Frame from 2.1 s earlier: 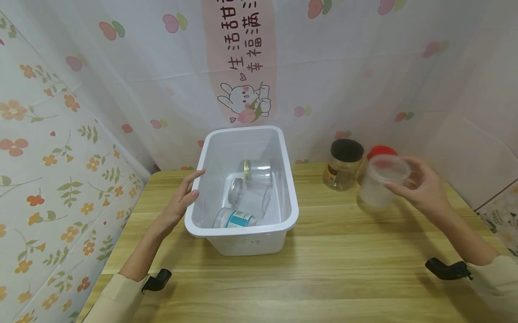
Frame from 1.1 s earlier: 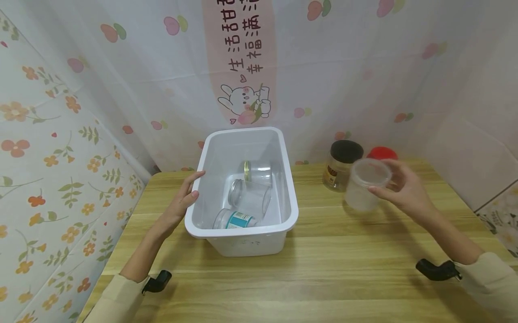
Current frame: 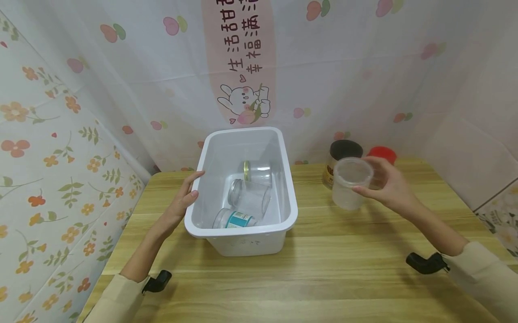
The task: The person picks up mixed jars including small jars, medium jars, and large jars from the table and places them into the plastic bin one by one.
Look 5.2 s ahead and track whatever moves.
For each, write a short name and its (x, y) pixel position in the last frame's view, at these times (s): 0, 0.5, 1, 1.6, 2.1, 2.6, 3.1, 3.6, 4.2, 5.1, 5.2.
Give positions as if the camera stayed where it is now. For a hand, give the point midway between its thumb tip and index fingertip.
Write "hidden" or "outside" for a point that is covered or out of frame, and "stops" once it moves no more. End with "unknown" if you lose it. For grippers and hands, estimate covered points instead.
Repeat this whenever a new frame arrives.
translucent plastic jar with clear lid: (351, 183) (347, 183) (342, 180) (335, 178) (332, 173) (327, 168) (321, 162) (316, 156) (310, 147) (302, 136) (300, 134)
right hand: (362, 176) (358, 176) (352, 174) (343, 171) (340, 165) (333, 158) (323, 152) (319, 146) (313, 137) (301, 129) (299, 127)

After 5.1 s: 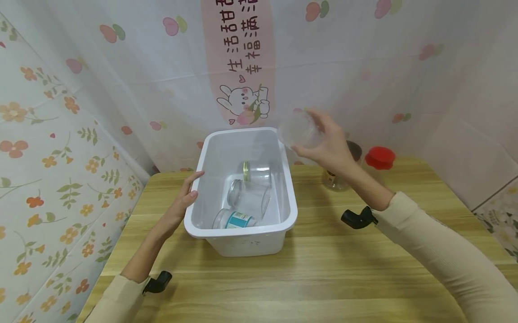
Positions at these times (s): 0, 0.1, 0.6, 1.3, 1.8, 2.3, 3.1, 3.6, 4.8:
translucent plastic jar with clear lid: (301, 136) (300, 135) (290, 128) (279, 124) (271, 125) (257, 136) (247, 166) (225, 204) (225, 204)
right hand: (301, 129) (299, 127) (291, 123) (280, 118) (270, 121) (256, 133) (246, 157) (265, 160) (322, 164)

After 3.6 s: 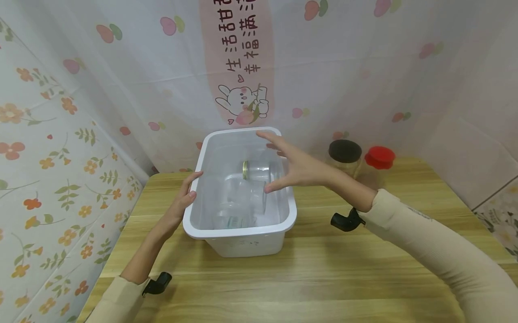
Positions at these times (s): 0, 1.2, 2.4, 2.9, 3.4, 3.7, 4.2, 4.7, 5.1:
right hand: (263, 160) (321, 164) (335, 176) (342, 178) (349, 181) (355, 184) (364, 185) (370, 185) (375, 183)

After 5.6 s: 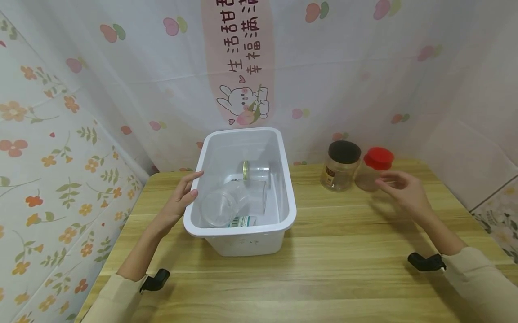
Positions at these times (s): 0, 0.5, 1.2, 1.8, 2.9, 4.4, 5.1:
right hand: (382, 181) (389, 178) (396, 162) (389, 157) (382, 157) (379, 158) (379, 163)

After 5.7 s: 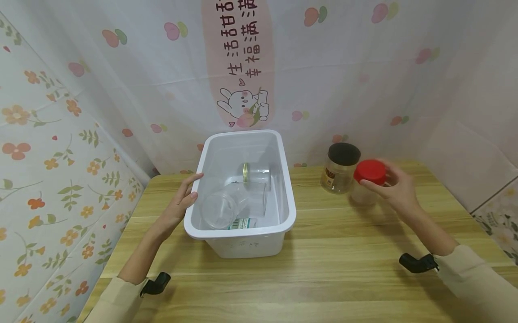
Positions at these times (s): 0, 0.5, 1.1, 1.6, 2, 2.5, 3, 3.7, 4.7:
clear jar with red lid: (366, 182) (361, 183) (352, 184) (345, 186) (336, 186) (331, 187) (326, 185) (322, 179) (314, 169)
right hand: (373, 170) (366, 172) (358, 174) (349, 176) (340, 176) (334, 177) (328, 175) (325, 169) (315, 157)

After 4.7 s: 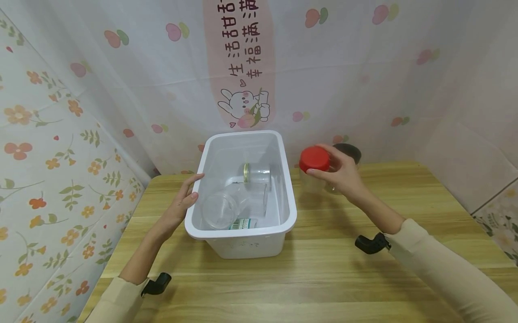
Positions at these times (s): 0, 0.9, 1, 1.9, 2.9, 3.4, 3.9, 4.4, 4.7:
clear jar with red lid: (315, 170) (308, 160) (308, 158) (301, 147) (290, 139) (284, 135) (273, 139) (260, 148) (255, 156)
right hand: (315, 158) (306, 147) (305, 146) (296, 135) (282, 128) (276, 124) (267, 129) (252, 138) (247, 149)

